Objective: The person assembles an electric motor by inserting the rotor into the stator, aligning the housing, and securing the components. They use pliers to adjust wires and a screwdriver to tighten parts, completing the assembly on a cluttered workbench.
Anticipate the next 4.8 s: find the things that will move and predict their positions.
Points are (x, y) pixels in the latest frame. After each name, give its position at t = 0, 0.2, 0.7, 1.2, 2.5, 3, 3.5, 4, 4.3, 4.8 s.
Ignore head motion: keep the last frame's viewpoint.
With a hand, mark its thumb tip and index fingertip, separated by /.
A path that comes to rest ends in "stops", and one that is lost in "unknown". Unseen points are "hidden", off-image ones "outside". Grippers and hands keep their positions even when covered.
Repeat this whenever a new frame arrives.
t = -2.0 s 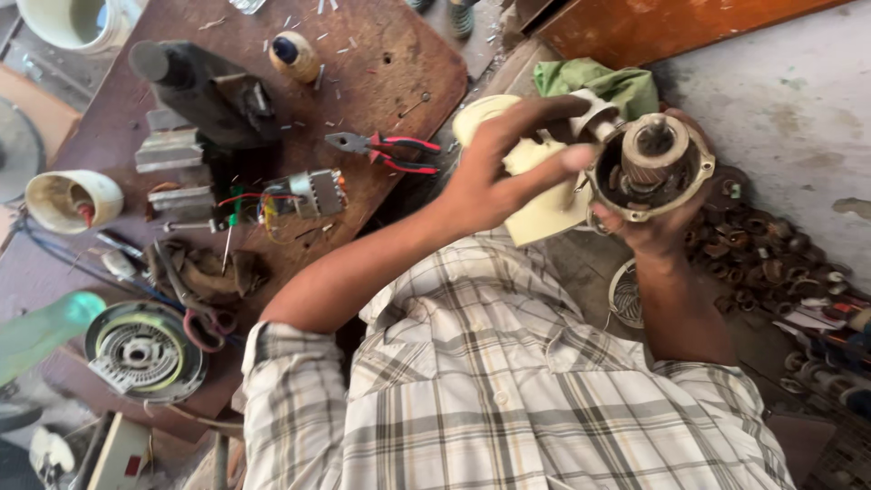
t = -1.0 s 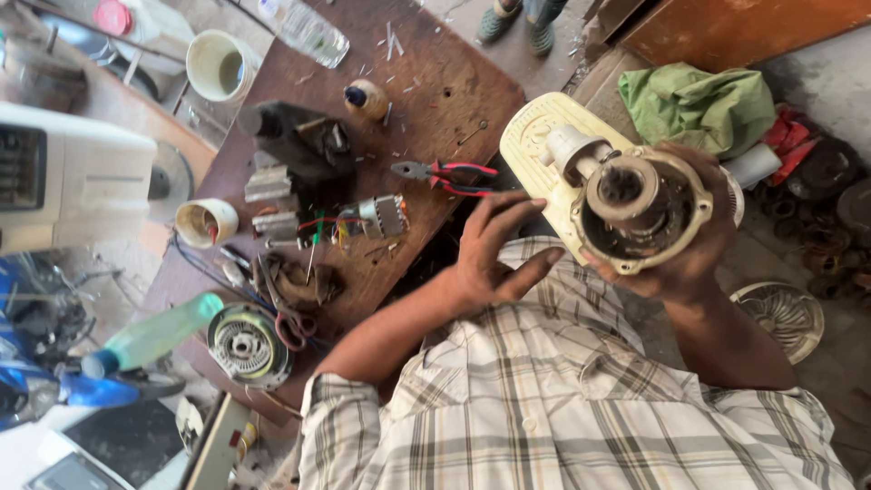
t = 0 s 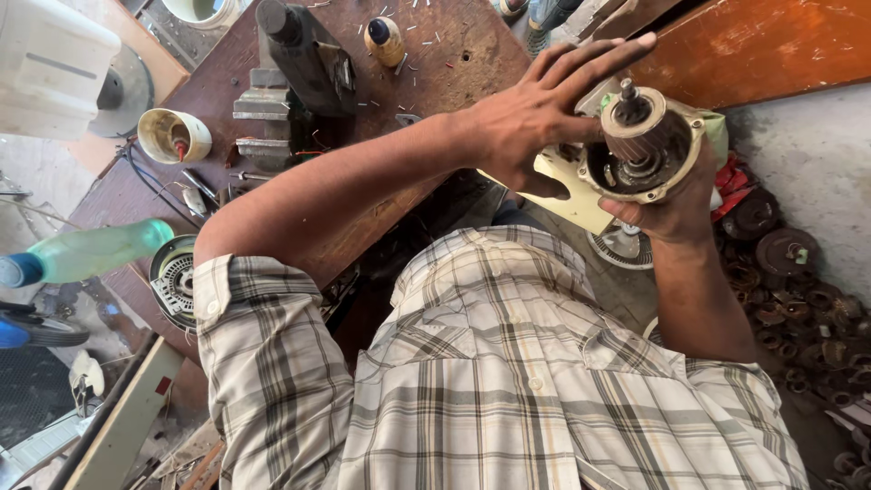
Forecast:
cream fan base with motor housing and rotor: (629, 152) (636, 145) (636, 143) (634, 141) (819, 226) (768, 271) (775, 266) (753, 227) (723, 231) (734, 215)
left hand: (555, 196)/(634, 136) (578, 172)/(631, 133) (583, 182)/(623, 89) (568, 162)/(632, 131) (413, 157)/(390, 95) (453, 168)/(451, 113) (448, 162)/(443, 110) (449, 160)/(456, 158) (455, 181)/(456, 161) (410, 175)/(407, 155)
right hand: (611, 199)/(654, 99) (618, 193)/(648, 100) (623, 194)/(640, 101) (616, 189)/(644, 100) (795, 328)/outside (704, 303)/(848, 276) (720, 321)/outside (713, 257)/(833, 224) (700, 279)/(781, 224) (723, 275)/(778, 201)

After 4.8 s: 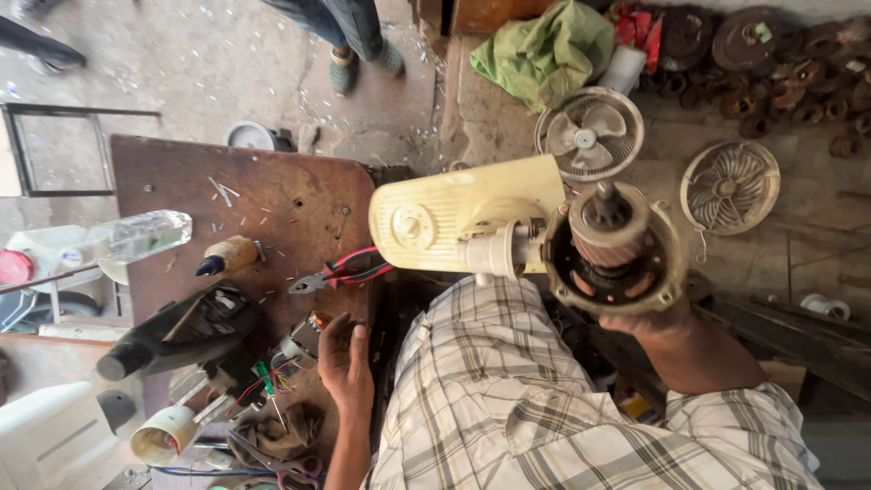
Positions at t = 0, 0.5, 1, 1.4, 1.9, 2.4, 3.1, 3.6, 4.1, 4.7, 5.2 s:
cream fan base with motor housing and rotor: (572, 248) (515, 233) (515, 238) (489, 251) (471, 294) (474, 296) (466, 289) (442, 279) (450, 246) (432, 276) (417, 271)
metal motor stator with coloured wires: (305, 338) (305, 338) (305, 338) (305, 338) (305, 338) (305, 338) (305, 338) (305, 338) (305, 338) (319, 361) (305, 359)
left hand: (359, 331)/(346, 316) (466, 307)/(410, 251) (413, 281)/(408, 270) (439, 301)/(399, 261) (465, 339)/(394, 277) (477, 333)/(443, 291) (360, 383)/(323, 388) (354, 377)/(333, 371) (347, 348)/(319, 364) (291, 343)/(315, 336) (282, 358)/(308, 354)
right hand: (600, 312)/(599, 204) (529, 287)/(547, 189) (538, 259)/(543, 196) (510, 287)/(504, 220) (497, 343)/(460, 260) (504, 337)/(477, 260) (497, 319)/(468, 258) (473, 310)/(450, 231) (471, 266)/(456, 218) (460, 300)/(436, 244) (443, 303)/(424, 254)

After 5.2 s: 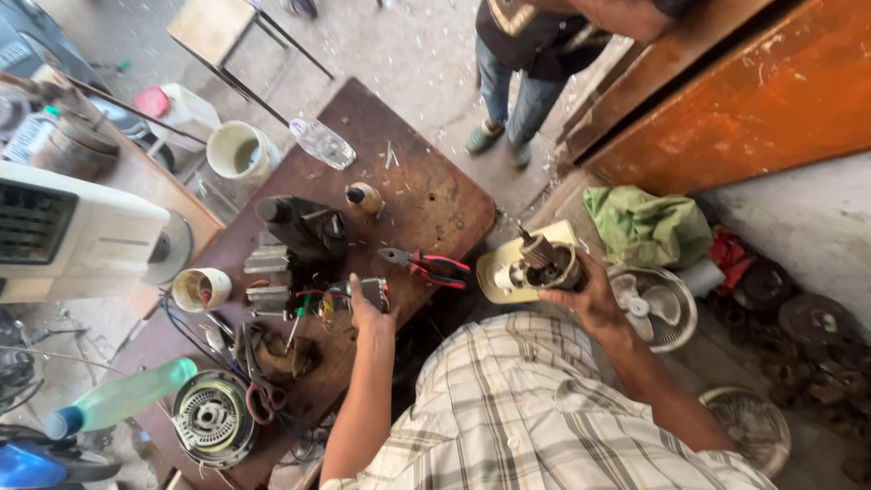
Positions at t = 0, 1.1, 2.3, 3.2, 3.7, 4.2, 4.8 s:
cream fan base with motor housing and rotor: (535, 268) (542, 287) (482, 333) (472, 325) (456, 321) stops
metal motor stator with coloured wires: (367, 295) (372, 328) (338, 296) (369, 283) (380, 287) (392, 292) (396, 294)
left hand: (352, 283)/(359, 301) (363, 327)/(377, 322) (319, 315)/(350, 288) (340, 290)/(373, 269) (349, 292)/(377, 274) (359, 293)/(383, 274) (368, 294)/(388, 276)
right hand: (542, 302)/(545, 261) (562, 308)/(561, 275) (488, 378)/(493, 317) (459, 369)/(477, 311) (436, 368)/(454, 297) stops

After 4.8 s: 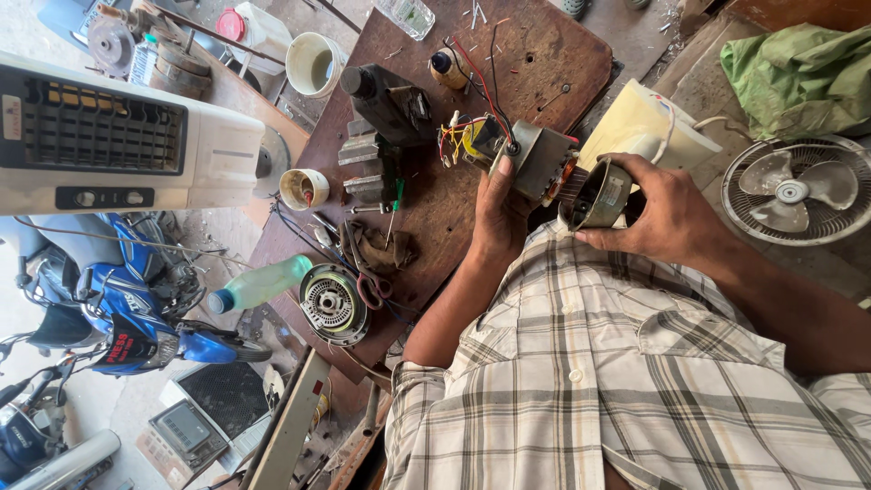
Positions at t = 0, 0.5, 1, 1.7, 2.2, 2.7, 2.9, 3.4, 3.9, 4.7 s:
cream fan base with motor housing and rotor: (610, 184) (613, 189) (613, 187) (610, 184) (610, 186) (608, 189) (612, 194) (607, 193) (587, 202) (553, 196)
metal motor stator with coloured wires: (535, 161) (522, 153) (534, 154) (540, 160) (545, 164) (557, 166) (560, 171) (558, 181) (548, 189) (515, 185)
left hand: (503, 163)/(521, 143) (485, 147)/(522, 132) (497, 149)/(525, 131) (514, 163)/(533, 143) (522, 165)/(529, 146) (540, 165)/(544, 144) (544, 170)/(548, 150) (539, 186)/(547, 165) (530, 195)/(547, 176) (490, 189)/(541, 165)
right hand: (585, 244)/(605, 162) (593, 249)/(613, 169) (588, 243)/(614, 164) (580, 240)/(606, 163) (577, 243)/(605, 159) (577, 240)/(605, 159) (578, 241)/(606, 162) (573, 241)/(606, 160) (562, 250)/(587, 163) (605, 256)/(571, 163)

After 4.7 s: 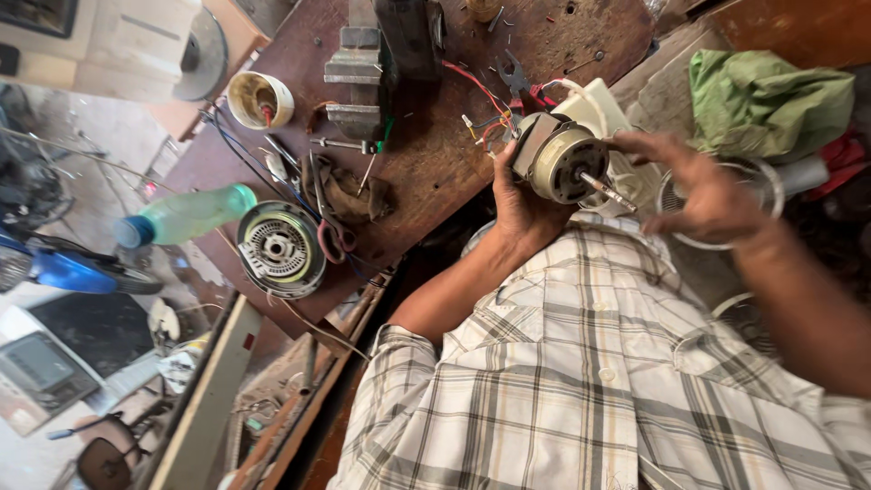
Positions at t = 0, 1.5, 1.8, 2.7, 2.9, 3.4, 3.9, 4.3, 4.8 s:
cream fan base with motor housing and rotor: (572, 166) (624, 69) (574, 90) (577, 103) (587, 86) (589, 74) (557, 85) (546, 81) (546, 39)
metal motor stator with coloured wires: (533, 144) (575, 29) (531, 61) (535, 73) (547, 52) (552, 36) (511, 40) (494, 44) outside
left hand: (508, 144)/(565, 128) (561, 27)/(598, 22) (508, 49)/(545, 49) (504, 79)/(545, 66) (517, 61)/(562, 51) (525, 42)/(563, 32) (483, 54)/(527, 32) (461, 53)/(525, 39) (471, 11)/(538, 0)
right hand: (628, 242)/(608, 134) (561, 110)/(660, 22) (523, 134)/(598, 45) (535, 138)/(596, 53) (550, 127)/(605, 33) (564, 117)/(618, 7) (622, 97)/(638, 65) (592, 96)/(577, 88) (575, 67)/(556, 69)

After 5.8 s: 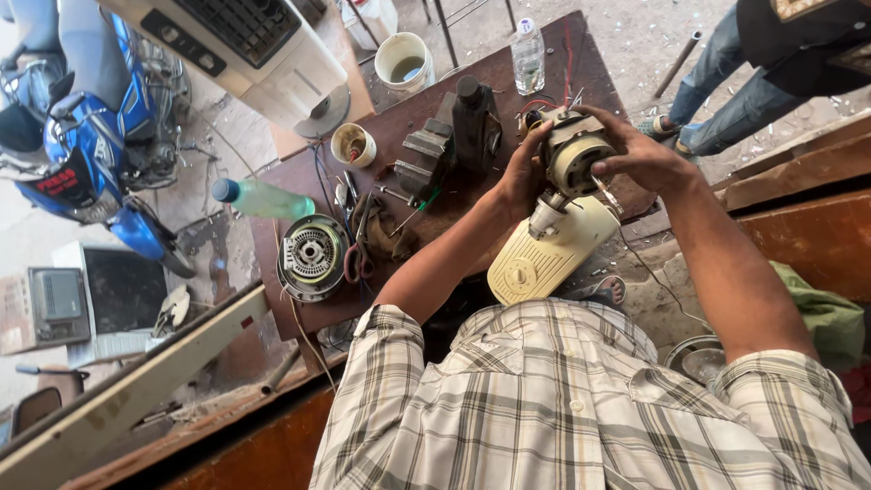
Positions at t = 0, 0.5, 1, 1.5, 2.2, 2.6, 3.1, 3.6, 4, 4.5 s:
cream fan base with motor housing and rotor: (574, 184) (583, 199) (593, 201) (587, 196) (593, 155) (587, 150) (501, 189) (492, 187) (470, 194) (470, 203)
metal motor stator with coloured wires: (572, 133) (588, 150) (603, 160) (601, 166) (615, 102) (619, 116) (524, 149) (520, 147) (503, 163) (499, 174)
left hand: (544, 125)/(586, 147) (550, 147)/(591, 168) (575, 235)/(565, 194) (579, 225)/(565, 169) (585, 194)/(560, 142) (583, 193)/(542, 131) (535, 207)/(486, 149) (518, 205)/(472, 136) (500, 215)/(455, 149) (498, 225)/(454, 157)
right hand: (595, 174)/(572, 109) (609, 192)/(605, 129) (615, 185)/(617, 145) (607, 176)/(609, 167) (582, 154)/(650, 88) (571, 153)/(651, 95) (474, 202)/(539, 122) (554, 181)/(597, 115) (533, 201)/(518, 141) (513, 200)/(515, 154)

